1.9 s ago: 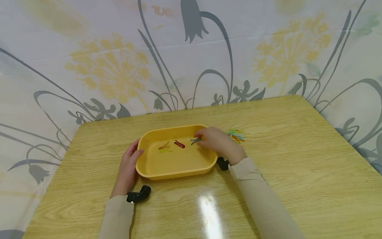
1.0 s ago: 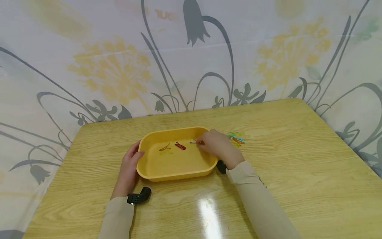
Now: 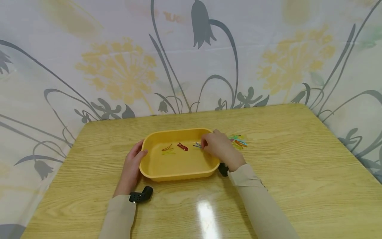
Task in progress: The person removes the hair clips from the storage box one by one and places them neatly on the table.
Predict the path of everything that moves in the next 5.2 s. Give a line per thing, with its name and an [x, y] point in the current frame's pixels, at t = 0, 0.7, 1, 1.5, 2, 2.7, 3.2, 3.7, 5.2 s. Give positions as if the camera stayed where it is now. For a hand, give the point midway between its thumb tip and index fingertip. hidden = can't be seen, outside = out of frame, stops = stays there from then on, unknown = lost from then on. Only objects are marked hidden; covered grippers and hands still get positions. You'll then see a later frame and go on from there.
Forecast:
blue hair clip: [198, 145] [198, 136] [199, 132] [201, 129] [204, 129] [208, 129] [210, 128] [219, 125] [225, 129]
right hand: [206, 147] [205, 138] [205, 131] [206, 130] [208, 130] [213, 129] [214, 129] [222, 126] [228, 130]

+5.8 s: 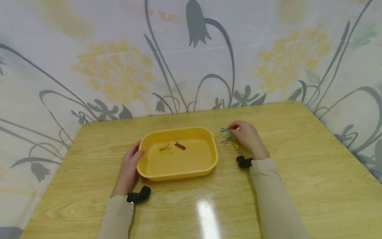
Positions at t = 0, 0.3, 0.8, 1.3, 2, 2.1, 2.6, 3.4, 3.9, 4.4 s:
right hand: [230, 130] [231, 130] [232, 131] [232, 132] [231, 133] [231, 133] [232, 129] [229, 127] [227, 126] [224, 121]

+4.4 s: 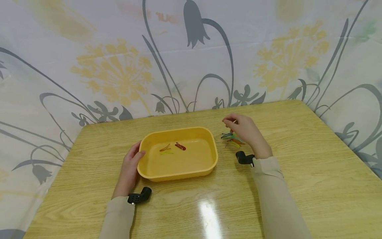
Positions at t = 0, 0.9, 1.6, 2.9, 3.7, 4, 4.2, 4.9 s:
dark red hair clip: [180, 146] [180, 146] [180, 146] [180, 147] [179, 146] [176, 148] [176, 151] [172, 150]
right hand: [224, 121] [205, 124] [186, 132] [179, 146] [181, 146] [180, 150] stops

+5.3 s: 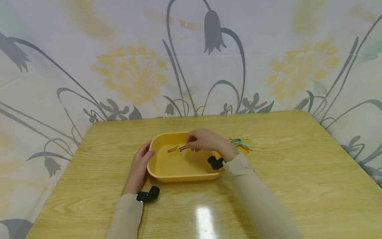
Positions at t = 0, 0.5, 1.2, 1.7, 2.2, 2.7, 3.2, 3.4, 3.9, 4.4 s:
dark red hair clip: [184, 148] [187, 147] [190, 145] [199, 142] [201, 142] [207, 140] [212, 138] [214, 138] [218, 135] [220, 133]
right hand: [189, 147] [191, 145] [194, 143] [203, 140] [205, 139] [211, 137] [217, 136] [219, 135] [222, 132] [225, 131]

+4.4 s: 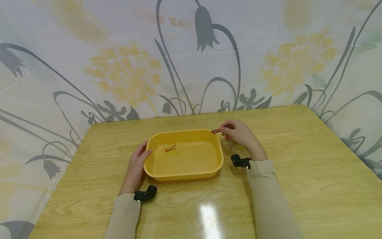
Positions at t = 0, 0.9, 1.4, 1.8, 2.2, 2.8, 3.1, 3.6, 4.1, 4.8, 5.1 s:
dark red hair clip: [216, 131] [221, 133] [222, 134] [223, 135] [225, 134] [224, 136] stops
right hand: [221, 129] [225, 132] [225, 134] [228, 135] [229, 134] [229, 136] [230, 137] [229, 137] [229, 136] [228, 131] [228, 128]

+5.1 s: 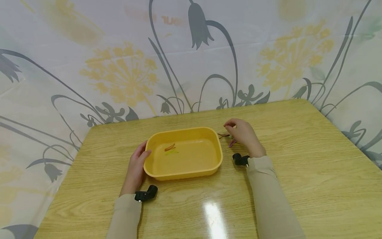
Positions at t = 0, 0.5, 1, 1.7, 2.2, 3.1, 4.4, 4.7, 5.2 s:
right hand: [226, 126] [225, 124] [224, 122] [224, 118] [221, 116] [201, 130] [179, 134] [175, 138] [172, 144]

